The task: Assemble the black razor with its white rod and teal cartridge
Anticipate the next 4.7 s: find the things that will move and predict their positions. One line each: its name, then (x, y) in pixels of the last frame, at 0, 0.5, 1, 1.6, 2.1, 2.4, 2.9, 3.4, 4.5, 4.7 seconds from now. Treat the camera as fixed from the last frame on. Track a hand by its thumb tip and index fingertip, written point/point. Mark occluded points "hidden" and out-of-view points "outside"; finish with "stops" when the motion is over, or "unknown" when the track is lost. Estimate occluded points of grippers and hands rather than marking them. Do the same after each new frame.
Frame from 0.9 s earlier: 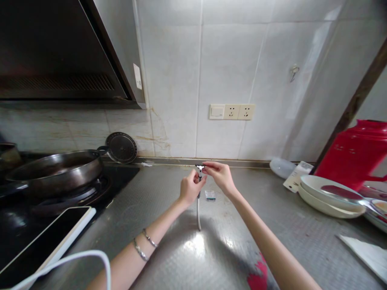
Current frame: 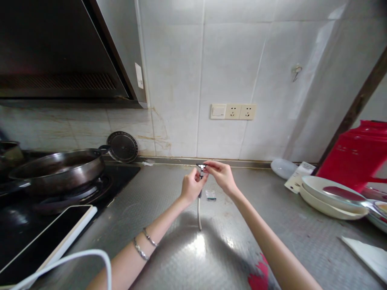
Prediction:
black and silver razor: (201, 172) (194, 169) (194, 172) (191, 192) (190, 199) stops
teal razor cartridge: hidden (192, 184) (192, 184) (192, 184) (192, 184) (192, 184) (192, 184) (192, 181) (192, 178) (196, 167)
left hand: (207, 175)/(199, 180) (199, 165)/(200, 169) (196, 165)/(200, 171) (179, 168)/(176, 176) (171, 162)/(169, 173) (171, 164)/(169, 172) (188, 179)/(191, 173) (192, 185)/(195, 176) (192, 182)/(194, 173) (195, 172)/(196, 160)
right hand: (206, 168)/(203, 164) (210, 164)/(209, 164) (195, 179)/(199, 189) (192, 200)/(193, 206) (190, 205)/(193, 210) (199, 188)/(204, 199) (231, 164)/(231, 171) (230, 163)/(230, 170) (230, 161)/(229, 168) (224, 165)/(223, 170)

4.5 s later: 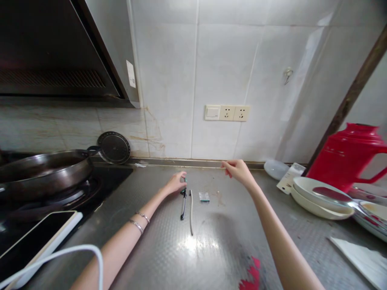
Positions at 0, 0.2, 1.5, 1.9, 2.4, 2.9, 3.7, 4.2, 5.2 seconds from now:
teal razor cartridge: (184, 180) (188, 169) (196, 173) (197, 174) (199, 176) (198, 176) (205, 192) (204, 197) (205, 198)
left hand: (186, 184)/(187, 174) (188, 174)/(189, 162) (197, 178)/(199, 166) (197, 179)/(199, 168) (196, 180)/(198, 176) (195, 179)/(197, 177) stops
right hand: (223, 163)/(222, 170) (217, 167)/(216, 172) (199, 175)/(199, 178) (200, 175)/(200, 178) (204, 176)/(201, 178) (203, 178)/(201, 177) (212, 191)/(210, 192) stops

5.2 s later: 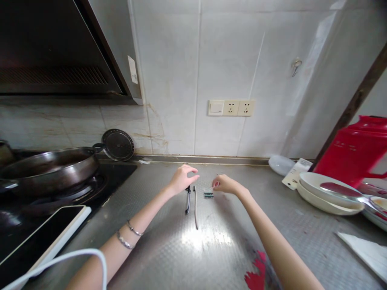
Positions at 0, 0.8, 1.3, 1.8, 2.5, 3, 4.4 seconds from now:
black and silver razor: (188, 200) (185, 201) (183, 203) (191, 195) (263, 208) (271, 214) (295, 235)
white toothbrush-like rod: (196, 207) (196, 207) (196, 207) (196, 207) (196, 203) (199, 202) (278, 212)
left hand: (199, 176)/(199, 174) (166, 179)/(167, 181) (163, 195)/(164, 201) (172, 202)/(173, 208) (199, 208)/(194, 210) (200, 207)/(198, 209) (205, 197)/(208, 186)
right hand: (216, 189)/(213, 190) (187, 201)/(189, 199) (189, 208)/(189, 208) (195, 199)/(197, 198) (260, 208)/(264, 213) (257, 203)/(262, 209) (269, 206)/(274, 211)

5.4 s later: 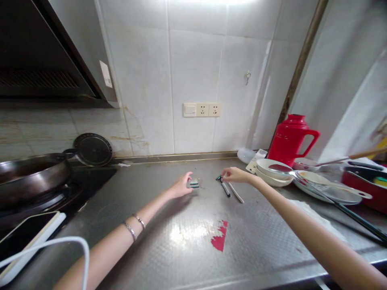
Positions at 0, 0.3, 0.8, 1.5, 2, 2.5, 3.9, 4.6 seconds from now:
teal razor cartridge: (194, 184) (208, 189) (214, 187) (240, 185) stops
clear plastic cartridge case: (193, 184) (209, 189) (214, 187) (240, 185) stops
left hand: (192, 190)/(193, 174) (206, 197)/(207, 176) (209, 197)/(210, 178) (180, 191)/(185, 184) (163, 189)/(166, 183) (149, 193)/(150, 187) (145, 192)/(148, 190) (146, 192)/(148, 189)
right hand: (223, 181)/(223, 178) (217, 198)/(209, 182) (222, 193)/(215, 182) (246, 189)/(238, 182) (239, 181)/(232, 175) (206, 186)/(204, 179) (204, 187)/(202, 186) (218, 180)/(217, 178)

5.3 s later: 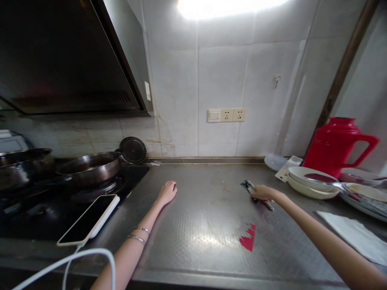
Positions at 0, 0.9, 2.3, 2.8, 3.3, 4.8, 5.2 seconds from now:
black and silver razor: (250, 191) (219, 177) (198, 183) (198, 183) (198, 182) stops
white toothbrush-like rod: (266, 203) (266, 203) (260, 194) (257, 192) (212, 189) (209, 192) (209, 192)
left hand: (175, 187)/(177, 185) (204, 179)/(202, 186) (199, 184)/(196, 186) (199, 188)/(196, 190) (201, 188)/(199, 190) (178, 176)/(177, 178) (182, 178)/(181, 179)
right hand: (252, 195)/(257, 199) (223, 186)/(226, 187) (261, 194)/(264, 197) (258, 194)/(263, 202) (213, 193)/(216, 197) (280, 198)/(266, 187) (277, 196)/(267, 187)

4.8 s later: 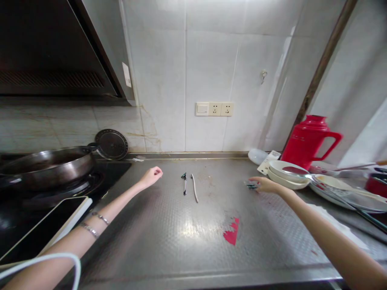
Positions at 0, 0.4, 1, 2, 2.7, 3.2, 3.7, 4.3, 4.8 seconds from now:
teal razor cartridge: (252, 185) (251, 185) (207, 189) (202, 184) stops
clear plastic cartridge case: (251, 184) (250, 185) (207, 188) (202, 184) stops
left hand: (162, 173)/(161, 175) (166, 175)/(165, 176) (202, 205)/(201, 183) (204, 190)/(201, 183) (200, 186)/(197, 176) (172, 175)/(173, 178) (174, 178)/(174, 181) (174, 179)/(174, 182) (170, 181)/(172, 177)
right hand: (261, 190)/(249, 181) (258, 189)/(249, 181) (217, 196)/(205, 181) (216, 190)/(205, 178) (214, 187)/(206, 179) (207, 187)/(202, 176) (207, 187)/(198, 174) (206, 187)/(199, 172) (219, 181)/(219, 174)

